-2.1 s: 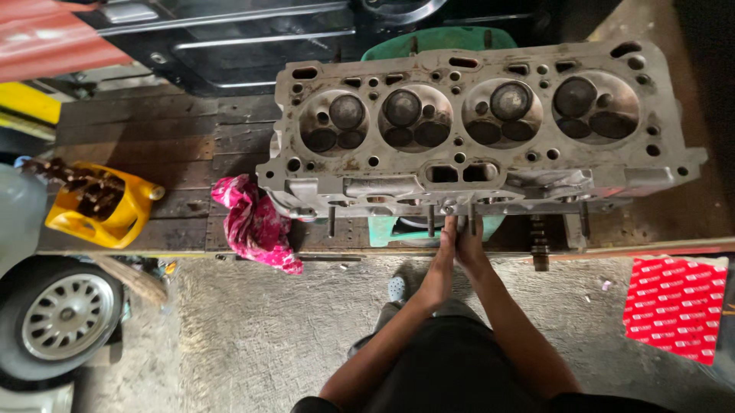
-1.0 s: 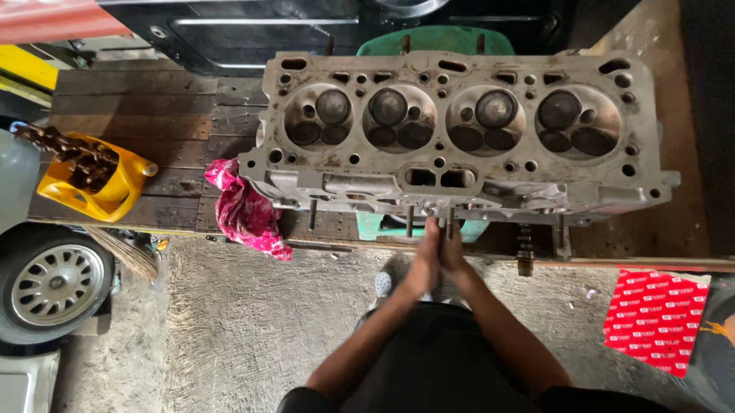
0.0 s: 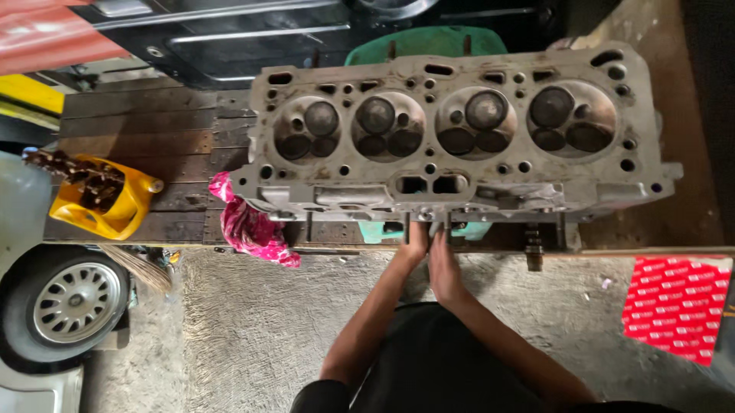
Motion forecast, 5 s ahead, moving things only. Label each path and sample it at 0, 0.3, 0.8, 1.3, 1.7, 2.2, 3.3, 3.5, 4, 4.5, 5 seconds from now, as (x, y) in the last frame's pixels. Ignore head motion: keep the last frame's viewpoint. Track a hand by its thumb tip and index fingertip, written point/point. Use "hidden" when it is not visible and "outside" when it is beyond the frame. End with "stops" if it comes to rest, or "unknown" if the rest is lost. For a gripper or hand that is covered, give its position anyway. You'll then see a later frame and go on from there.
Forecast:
small dark engine valve: (457, 140) (455, 142) (458, 136) (460, 139) (461, 134) (467, 130) (459, 132) (458, 133) (455, 134) (456, 131) (456, 125)
left hand: (436, 212)/(440, 203) (417, 217)/(439, 221) (419, 211)/(428, 204) (433, 231)/(441, 225) (429, 224)/(436, 220) (425, 211)/(436, 209) (427, 205)/(452, 201) (422, 213)/(446, 207) (424, 211)/(444, 204) (417, 208)/(439, 203) (411, 213)/(436, 202)
right hand: (446, 241)/(430, 235) (443, 233)/(427, 227) (441, 234)/(426, 227) (450, 210)/(434, 205) (454, 204)/(438, 198) (445, 223)/(431, 213) (449, 224)/(439, 209) (450, 215)/(442, 199) (439, 223)/(435, 204) (447, 240)/(437, 212) (435, 220)/(437, 199)

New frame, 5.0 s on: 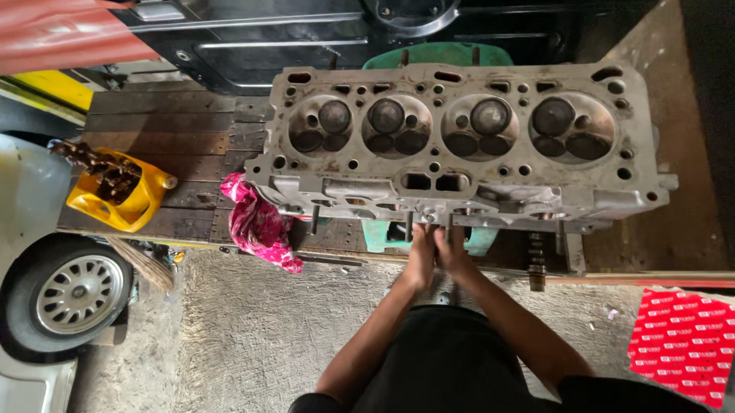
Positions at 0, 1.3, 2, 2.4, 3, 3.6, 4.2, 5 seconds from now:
left hand: (415, 227)/(440, 218) (412, 231)/(445, 223) (415, 232)/(439, 222) (417, 228)/(441, 223) (431, 232)/(447, 234) (411, 237)/(442, 228) (414, 241)/(449, 236) (408, 244)/(441, 233)
right hand: (438, 235)/(441, 215) (431, 237)/(439, 218) (429, 238)/(428, 227) (423, 252)/(419, 242) (421, 253)/(429, 228) (428, 238)/(428, 236) (425, 249)/(426, 230) (427, 240)/(429, 227)

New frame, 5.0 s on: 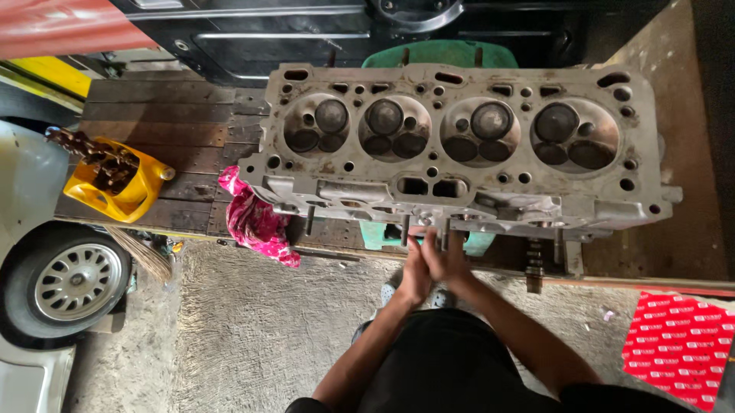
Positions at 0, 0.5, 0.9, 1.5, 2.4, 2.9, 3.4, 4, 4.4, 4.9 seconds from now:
left hand: (406, 241)/(440, 230) (403, 241)/(436, 227) (413, 238)/(441, 230) (408, 241)/(432, 232) (410, 239)/(442, 238) (407, 245)/(431, 233) (404, 244)/(438, 233) (435, 268)/(437, 240) (398, 246)/(435, 237) (402, 248)/(436, 236)
right hand: (425, 238)/(427, 224) (412, 235)/(412, 231) (419, 248)/(417, 235) (435, 235)/(437, 228) (416, 254)/(419, 239) (432, 238)/(437, 225) (414, 253)/(422, 236) (430, 240)/(430, 237) (426, 234)/(430, 232) (422, 241)/(422, 236)

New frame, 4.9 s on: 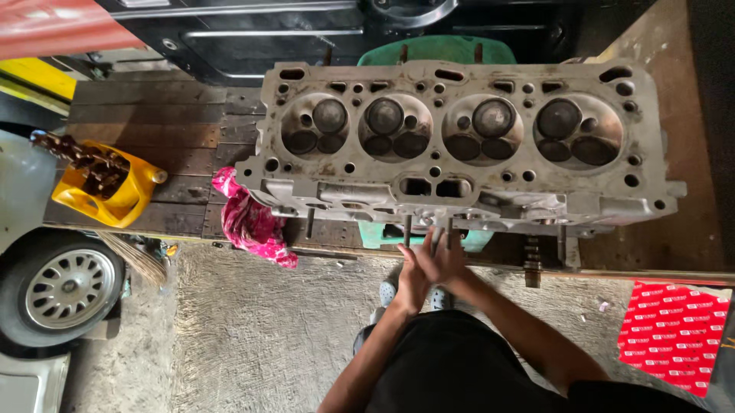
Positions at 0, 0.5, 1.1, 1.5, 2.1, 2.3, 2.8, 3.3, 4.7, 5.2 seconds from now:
left hand: (401, 247)/(434, 234) (405, 244)/(443, 233) (409, 232)/(435, 225) (411, 229)/(434, 228) (400, 229)/(430, 231) (399, 233)/(429, 230) (396, 232)/(429, 229) (416, 226)/(448, 219) (424, 219)/(426, 218) (420, 231)/(433, 217)
right hand: (422, 239)/(421, 234) (420, 243)/(420, 231) (429, 232)/(427, 221) (414, 252)/(418, 231) (424, 236)/(426, 224) (418, 251)/(417, 241) (426, 253)/(420, 240) (458, 236)/(442, 225) (439, 236)/(431, 223) (445, 216)/(428, 213)

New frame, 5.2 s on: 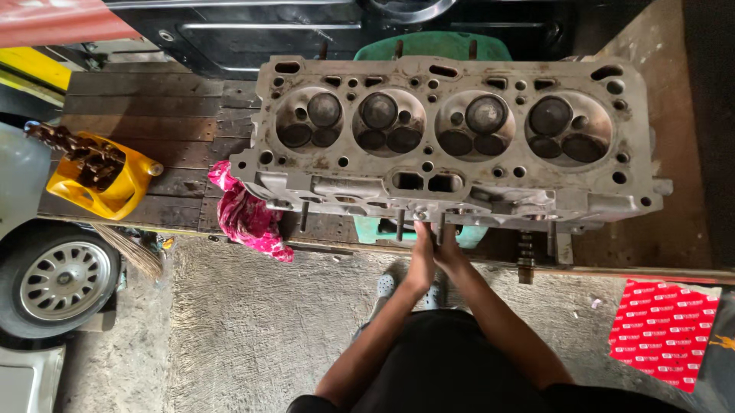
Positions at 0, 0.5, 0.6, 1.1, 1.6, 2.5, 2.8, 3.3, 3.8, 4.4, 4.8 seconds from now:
small dark engine valve: (457, 142) (444, 146) (448, 150) (453, 151) (455, 147) (447, 140) (441, 136) (435, 130) (437, 127) (441, 131) (446, 128)
left hand: (415, 229)/(428, 216) (409, 213)/(431, 215) (409, 210)/(428, 209) (420, 230)/(427, 222) (414, 229)/(440, 229) (421, 222)/(414, 208) (408, 225)/(435, 222) (415, 243)/(418, 220) (412, 246)/(414, 222) (406, 232)/(410, 211) (428, 264)/(420, 225)
right hand: (440, 215)/(424, 212) (441, 246)/(425, 234) (441, 248)/(427, 236) (439, 223)/(426, 215) (435, 223)/(419, 225) (440, 249)/(419, 240) (430, 231)/(415, 224) (435, 220)/(423, 208) (428, 217)/(411, 213) (436, 242)/(416, 230) (430, 206)/(415, 200)

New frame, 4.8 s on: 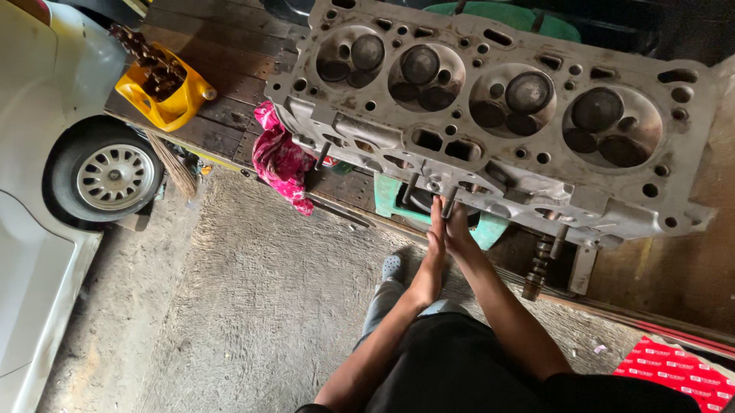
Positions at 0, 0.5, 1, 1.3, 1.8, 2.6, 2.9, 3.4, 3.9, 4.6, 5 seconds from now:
left hand: (429, 236)/(433, 202) (430, 249)/(437, 211) (425, 233)/(434, 204) (414, 204)/(422, 186) (422, 203)/(425, 190) (420, 215)/(429, 190) (435, 254)/(439, 219) (423, 258)/(432, 219) (434, 192)/(449, 189) (429, 253)/(439, 219) (432, 199)/(430, 187)
right hand: (451, 191)/(439, 183) (437, 214)/(433, 199) (443, 208)/(432, 205) (447, 226)/(436, 213) (453, 244)/(439, 223) (454, 220)/(437, 207) (460, 199)/(444, 190) (453, 198)/(440, 193) (459, 254)/(444, 227) (463, 209)/(439, 209) (466, 247)/(446, 228)

